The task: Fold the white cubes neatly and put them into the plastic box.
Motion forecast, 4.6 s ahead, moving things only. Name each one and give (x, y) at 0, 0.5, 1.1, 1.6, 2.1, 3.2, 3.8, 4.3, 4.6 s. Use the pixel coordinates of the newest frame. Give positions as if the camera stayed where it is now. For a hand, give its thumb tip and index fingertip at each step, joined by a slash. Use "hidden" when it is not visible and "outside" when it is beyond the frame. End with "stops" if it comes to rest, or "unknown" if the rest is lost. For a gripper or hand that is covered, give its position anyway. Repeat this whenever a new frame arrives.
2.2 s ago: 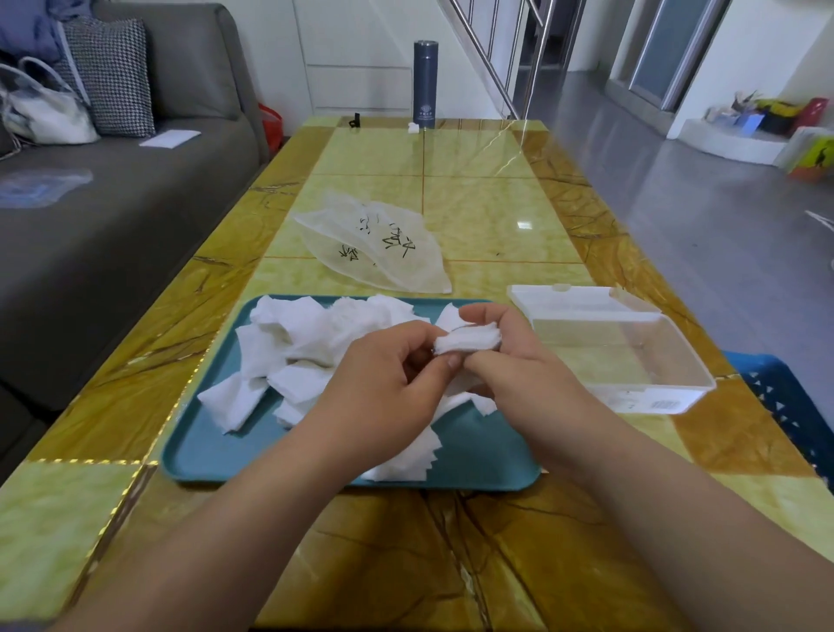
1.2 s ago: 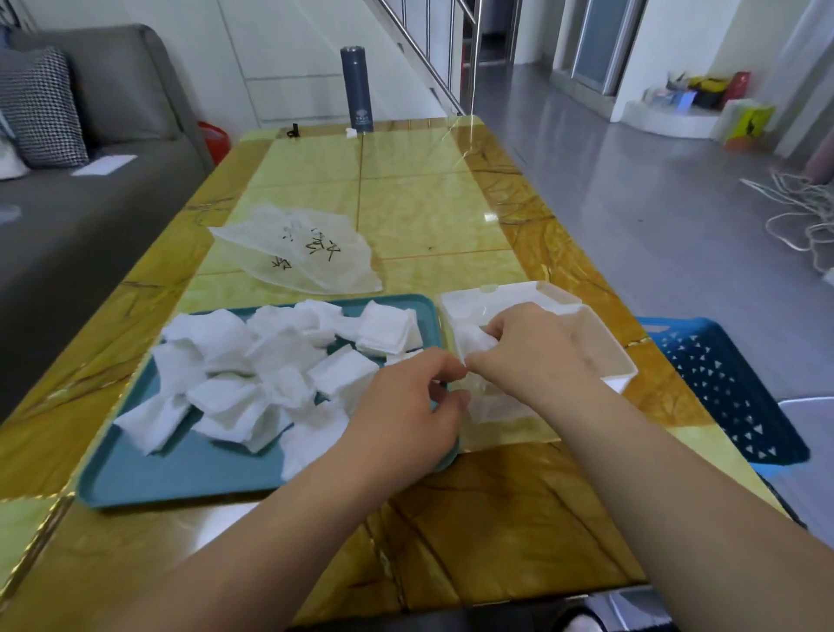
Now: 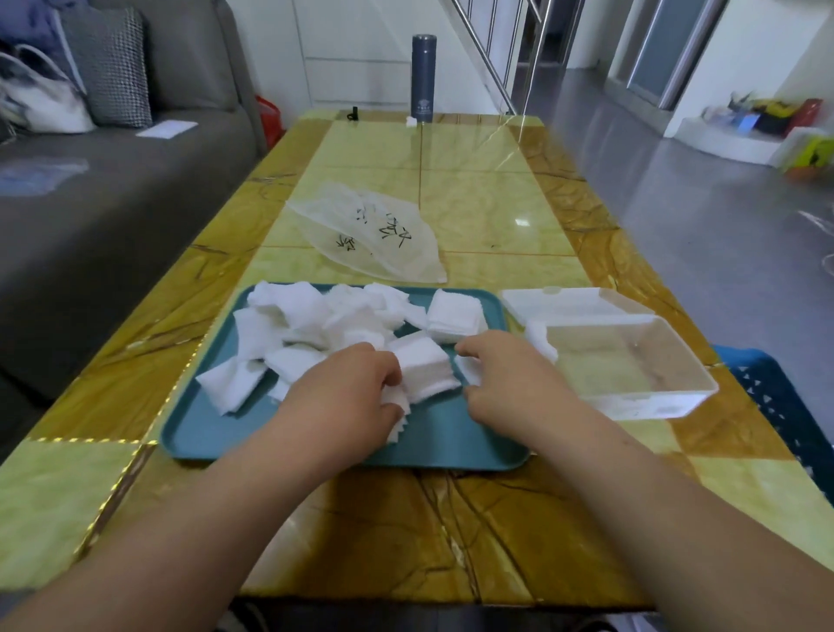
white cotton pad stack: (468, 369) (450, 381) (457, 368) (432, 348) (426, 354) (456, 334) (449, 325) (422, 349) (430, 348)
white cotton pad: (424, 366) (424, 366) (424, 366) (424, 366) hidden (419, 390) (425, 362) (423, 356) hidden
left hand: (401, 402)/(399, 379) (410, 365)/(404, 353) (413, 351)/(409, 332) (412, 336)/(423, 344) (412, 334)/(439, 336) (418, 382)/(419, 371) (417, 346)/(432, 307) (417, 341)/(415, 311) (429, 345)/(415, 320)
right hand: (474, 387)/(457, 351) (456, 357)/(445, 329) (455, 374)/(463, 355) (447, 333)/(437, 313) (439, 311)/(420, 320) (459, 330)/(462, 332) (447, 340)/(449, 334) (449, 347)/(420, 341) (446, 363)/(430, 343)

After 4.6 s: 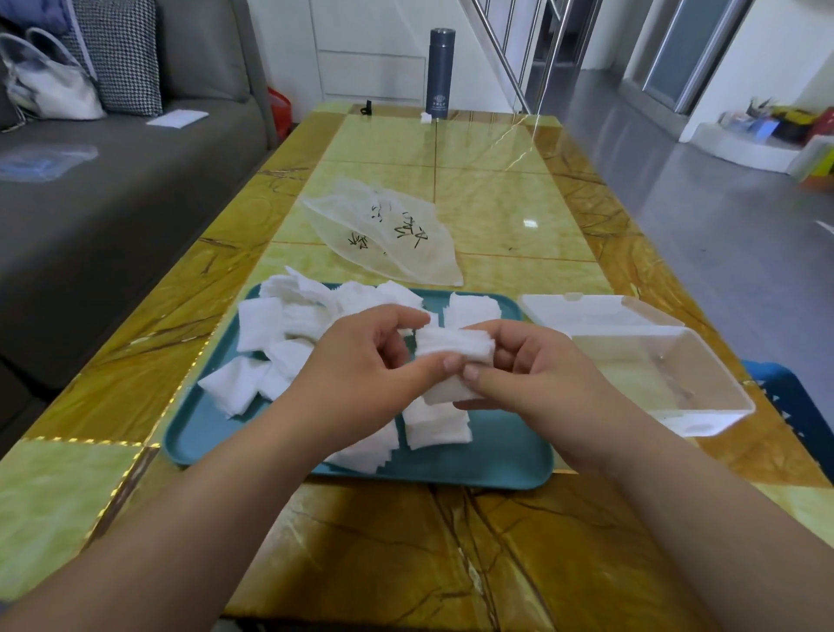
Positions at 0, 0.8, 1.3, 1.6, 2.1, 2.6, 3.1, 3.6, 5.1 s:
white cotton pad stack: (453, 358) (463, 358) (501, 346) (633, 336) (589, 351) (590, 359) stops
white cotton pad stack: (437, 422) (437, 422) (437, 422) (437, 422) (437, 422) (437, 422) (437, 422) (430, 387) (449, 357)
left hand: (452, 356)/(437, 328) (448, 325)/(439, 379) (453, 335)/(468, 332) (572, 349)/(560, 317) (591, 370)/(574, 329) (585, 371)/(566, 332) (437, 406)/(428, 359) (439, 411)/(429, 391) (436, 353)/(427, 358)
right hand: (468, 375)/(452, 353) (468, 371)/(447, 345) (508, 340)/(510, 342) (630, 325)/(650, 341) (583, 368)/(603, 343) (599, 389)/(600, 382) (462, 408)/(455, 369) (434, 397)/(439, 381) (456, 357)/(453, 334)

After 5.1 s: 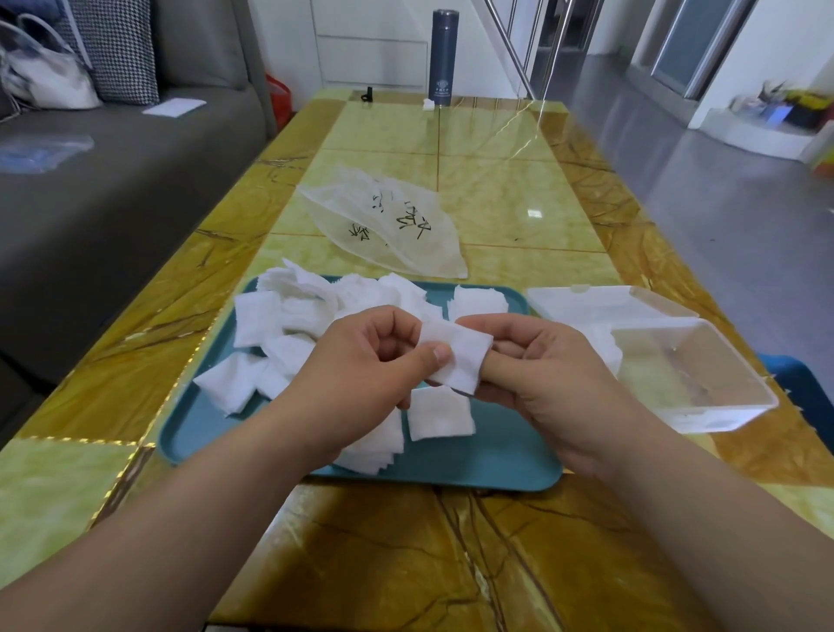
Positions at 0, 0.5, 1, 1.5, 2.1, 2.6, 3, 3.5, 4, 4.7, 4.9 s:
white cotton pad stack: (455, 354) (458, 367) (457, 365) (494, 351) (484, 346) (457, 375) (458, 388) (456, 387) (449, 379) (476, 364) (485, 361)
white cotton pad: (440, 413) (440, 413) (440, 413) (448, 413) (466, 387) (457, 383) hidden hidden hidden hidden hidden
white cotton pad: (374, 439) (374, 439) (374, 439) (374, 439) (374, 439) (374, 439) (374, 439) (374, 439) (374, 439) (432, 412) (436, 411)
left hand: (440, 350)/(430, 355) (450, 366)/(433, 343) (455, 361)/(452, 356) (446, 412)/(436, 358) (457, 390)/(468, 367) (451, 379)/(429, 362) (454, 402)/(446, 376) (455, 398)/(446, 385) (404, 368)/(392, 359) (435, 409)/(414, 390) (425, 407)/(417, 384)
right hand: (462, 355)/(458, 330) (473, 370)/(461, 347) (467, 341)/(461, 350) (495, 343)/(499, 332) (483, 362)/(484, 344) (472, 383)/(456, 350) (478, 395)/(456, 376) (475, 402)/(459, 340) (457, 386)/(447, 372) (478, 370)/(477, 356) (487, 365)/(487, 351)

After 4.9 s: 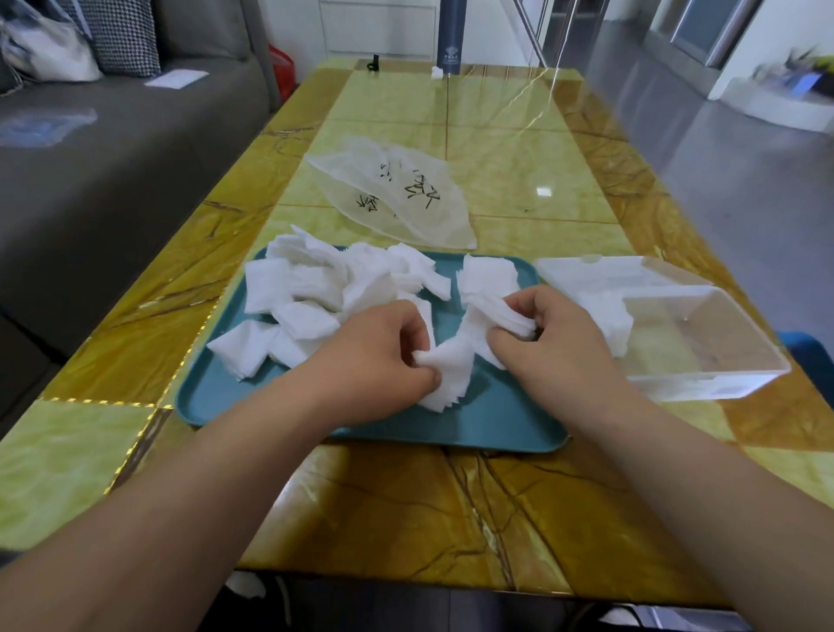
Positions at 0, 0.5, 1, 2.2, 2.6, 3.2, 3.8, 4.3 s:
white cotton pad stack: (495, 324) (497, 314) (457, 331) (458, 338) (500, 294) (680, 300) (631, 318) (638, 323)
white cotton pad: (446, 370) (436, 323) (455, 336) hidden hidden hidden hidden hidden
left hand: (434, 371)/(426, 348) (430, 343)/(431, 323) (442, 342)/(435, 327) (473, 352)/(459, 341) (503, 306)/(507, 297) (621, 326)/(592, 281) (614, 331)/(592, 294) (405, 317)/(395, 317)
right hand: (496, 330)/(497, 316) (490, 319)/(502, 295) (478, 327)/(466, 302) (478, 308)/(451, 298) (512, 319)/(511, 276) (695, 297)/(721, 318) (651, 345)/(681, 349) (502, 323)/(492, 307)

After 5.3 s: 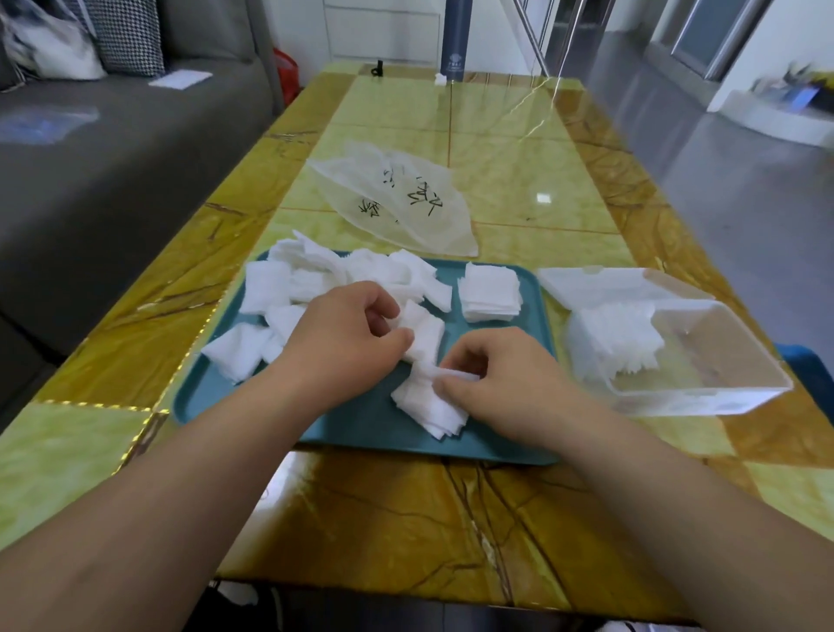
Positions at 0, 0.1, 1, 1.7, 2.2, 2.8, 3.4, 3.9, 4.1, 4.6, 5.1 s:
white cotton pad stack: (433, 394) (440, 368) (461, 336) (461, 330) (470, 323) (481, 324) (475, 329) (474, 344) (464, 336) (462, 339) (476, 347)
left hand: (409, 329)/(398, 316) (408, 325)/(401, 321) (457, 379)/(464, 332) (460, 363)/(463, 362) (445, 333)/(464, 346) (436, 323)/(445, 338) (440, 329)/(445, 341) (450, 339)/(455, 337) (441, 329)/(439, 328) (453, 342)/(448, 317) (462, 341)/(455, 336)
right hand: (440, 377)/(447, 379) (446, 360)/(456, 362) (476, 307)/(466, 302) (465, 321)/(482, 321) (476, 317)/(478, 311) (486, 309)/(481, 294) (487, 307)/(483, 299) (472, 314)/(459, 303) (478, 312)/(456, 308) (476, 348)/(455, 320) (475, 304)/(450, 331)

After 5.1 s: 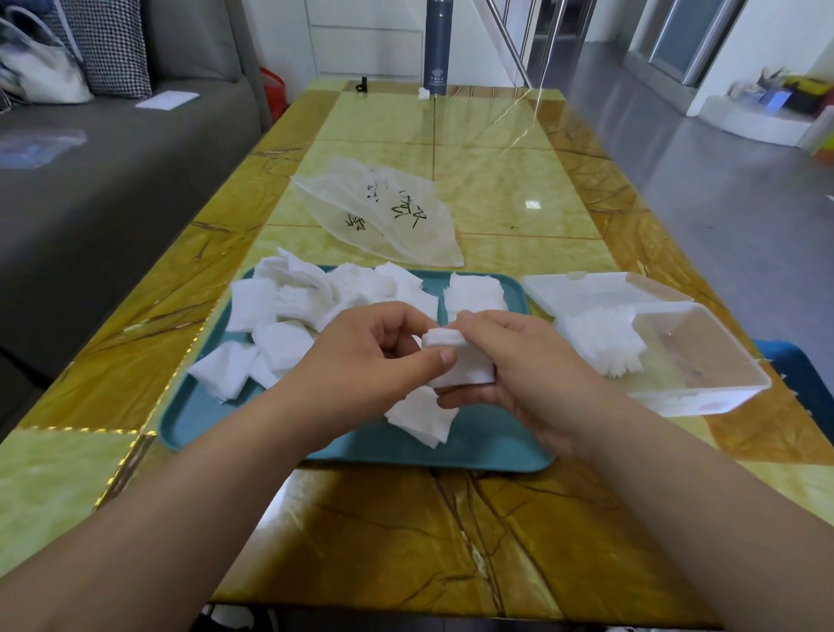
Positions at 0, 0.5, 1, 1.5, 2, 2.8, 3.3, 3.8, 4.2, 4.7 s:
white cotton pad stack: (457, 358) (469, 355) (471, 362) (487, 349) (455, 345) (440, 332) (447, 335) (447, 344) (443, 341) (465, 367)
white cotton pad: (422, 416) (422, 416) (436, 415) (429, 359) (442, 340) hidden hidden hidden hidden hidden
left hand: (446, 352)/(438, 348) (426, 394)/(391, 398) (426, 403)/(415, 391) (413, 349)/(415, 336) (430, 337)/(429, 330) (427, 324)/(422, 322) (410, 309)/(420, 313) (421, 322)/(427, 325) (418, 315)/(425, 317) (457, 375)/(446, 387)
right hand: (457, 315)/(435, 342) (469, 344)/(465, 339) (470, 349)/(468, 348) (490, 336)/(485, 330) (466, 341)/(448, 334) (465, 330)/(431, 317) (480, 325)/(449, 324) (476, 323)/(442, 325) (472, 323)/(437, 323) (464, 373)/(453, 357)

